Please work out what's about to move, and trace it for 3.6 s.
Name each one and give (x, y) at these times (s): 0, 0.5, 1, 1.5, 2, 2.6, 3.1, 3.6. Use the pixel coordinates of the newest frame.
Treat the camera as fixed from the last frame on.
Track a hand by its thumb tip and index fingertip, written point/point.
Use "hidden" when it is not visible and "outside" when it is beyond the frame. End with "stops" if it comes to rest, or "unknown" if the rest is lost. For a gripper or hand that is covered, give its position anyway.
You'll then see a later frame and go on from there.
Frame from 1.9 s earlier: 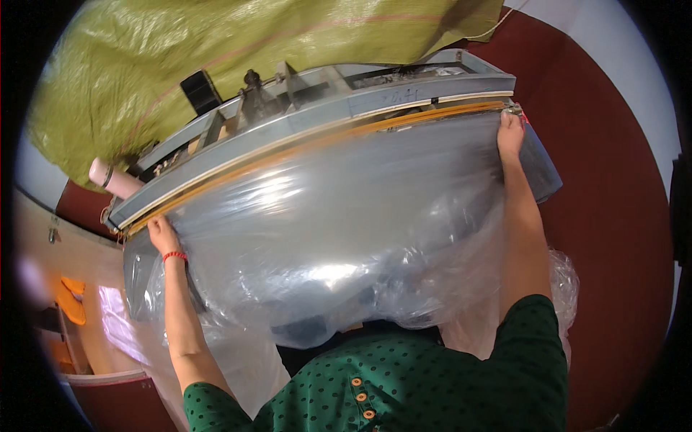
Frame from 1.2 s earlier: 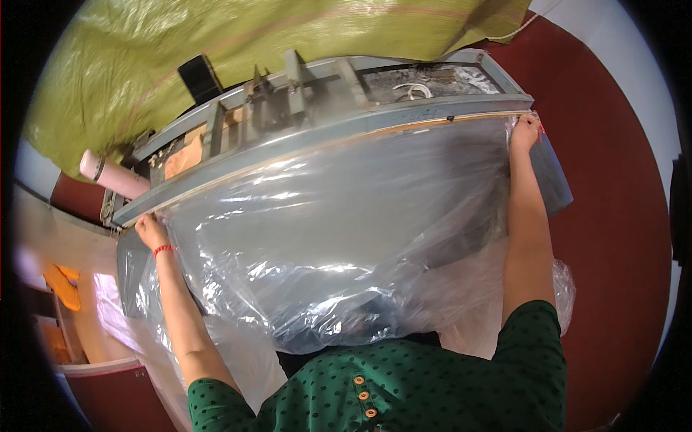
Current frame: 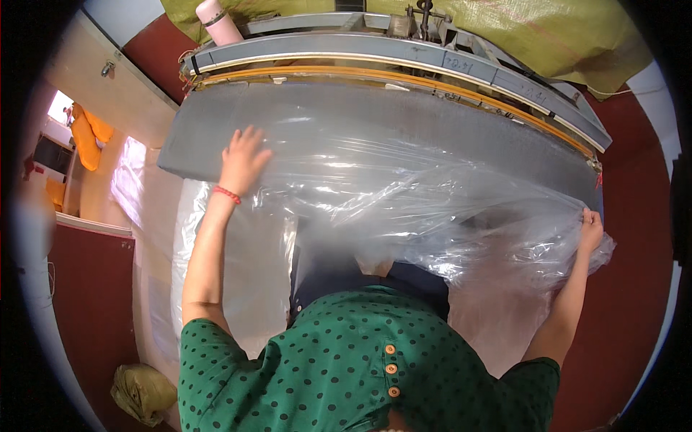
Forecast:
large clear plastic bag: (422, 211) (434, 218) (421, 205) (425, 205) (427, 165) (432, 168) (436, 188) (460, 257)
left hand: (268, 153)/(260, 130) (328, 235)/(323, 220) (278, 128)/(271, 129) (298, 114)/(291, 109) (249, 70)/(249, 75) (240, 78)/(245, 82) (207, 154)/(209, 155) (392, 231)/(397, 217)
right hand: (587, 210)/(589, 216) (589, 211)/(591, 217) (590, 214)/(590, 221) (597, 230)/(594, 236) (576, 144)/(574, 149) (582, 151)/(582, 155) (587, 280)/(588, 280) (508, 288)/(518, 292)

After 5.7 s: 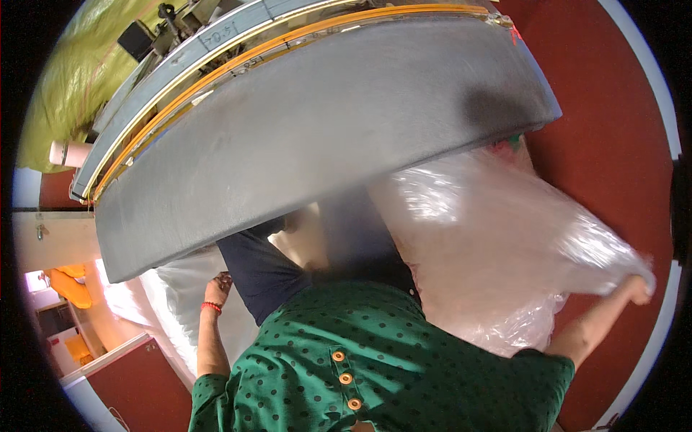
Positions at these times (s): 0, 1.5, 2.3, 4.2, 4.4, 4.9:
large clear plastic bag: hidden (191, 321) (236, 279) (273, 176) (273, 174) (200, 223)
left hand: (231, 283)/(230, 276) (267, 292)/(267, 289) (142, 279)/(140, 275) (110, 244)/(102, 247) (119, 230)/(111, 228) (135, 287)/(125, 283)
right hand: (642, 274)/(641, 273) (247, 278)/(222, 253) (458, 183)/(455, 176) (496, 74)/(515, 65) (514, 86)/(534, 78) (455, 53)/(465, 40)

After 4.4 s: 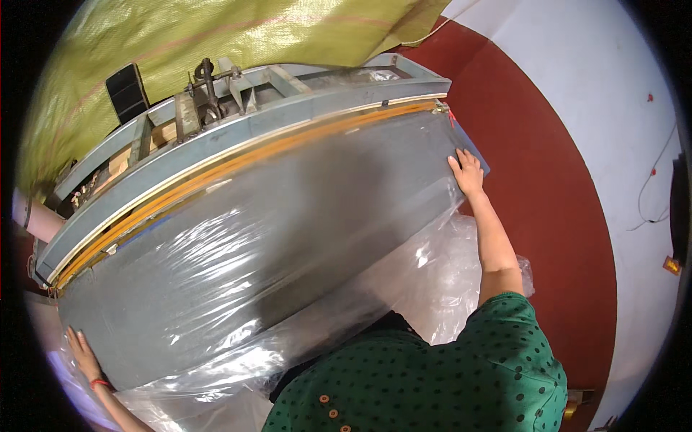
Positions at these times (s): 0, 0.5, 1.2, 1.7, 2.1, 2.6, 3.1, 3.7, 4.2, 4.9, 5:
large clear plastic bag: (292, 265) (213, 325) (211, 412) outside (238, 430) (356, 259) (343, 247) (321, 246) (243, 352) (231, 307) (231, 306)
left hand: (79, 334)/(68, 329) (118, 404)/(104, 399) outside outside unknown
right hand: (450, 161)/(461, 150) (408, 144)/(412, 132) (370, 103)/(372, 85) (211, 345)/(186, 336) (335, 363)/(321, 356) (482, 148)/(480, 148) (453, 171)/(458, 172) (418, 135)/(424, 135) (449, 133)/(454, 135) (458, 136)/(462, 139) (466, 136)/(468, 137)

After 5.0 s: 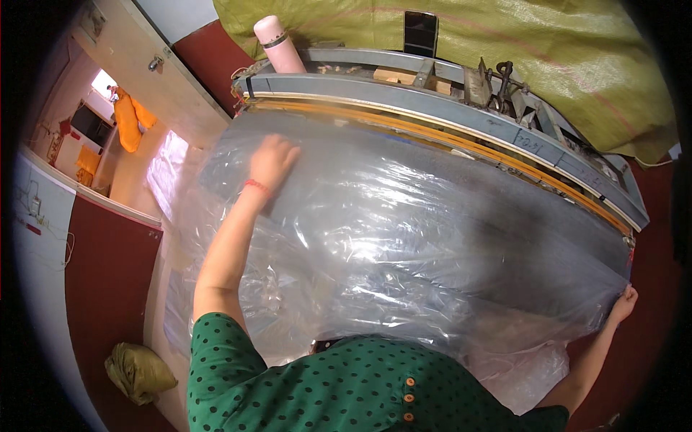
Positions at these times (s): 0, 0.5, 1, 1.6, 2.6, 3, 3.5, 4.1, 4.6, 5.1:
large clear plastic bag: (389, 238) (401, 261) (445, 245) (462, 231) (427, 262) (380, 284) (393, 303) (437, 267) (470, 275) (498, 287)
left hand: (295, 152)/(290, 148) (297, 149)/(286, 129) (263, 94)/(269, 99) (265, 103)/(263, 108) (308, 144)/(307, 146) (294, 188)/(286, 181) (202, 207)/(205, 203) (242, 138)/(234, 131) (422, 136)/(423, 135) (595, 329)/(598, 325)
right hand: (630, 285)/(630, 288) (636, 330)/(637, 327) (646, 290)/(645, 288) (624, 227)/(624, 231) (649, 279)/(653, 279) (384, 200)/(393, 180) (640, 297)/(639, 296) (624, 298)/(624, 301) (629, 280)/(627, 281) (627, 281)/(625, 282)

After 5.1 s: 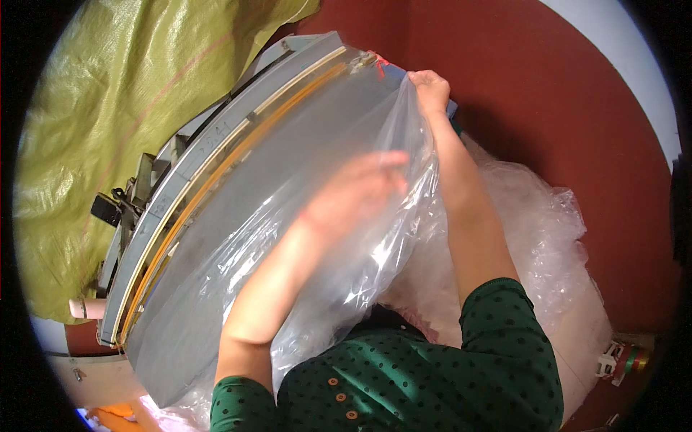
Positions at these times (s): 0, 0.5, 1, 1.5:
large clear plastic bag: (324, 248) (250, 320) (241, 320) (251, 318)
left hand: (386, 179)/(398, 163) (150, 415)/(151, 412) (175, 391)/(165, 387) (169, 346)/(164, 346)
right hand: (412, 75)/(414, 76) (419, 72)/(421, 71) (423, 72)/(427, 72) (424, 69)/(428, 71)

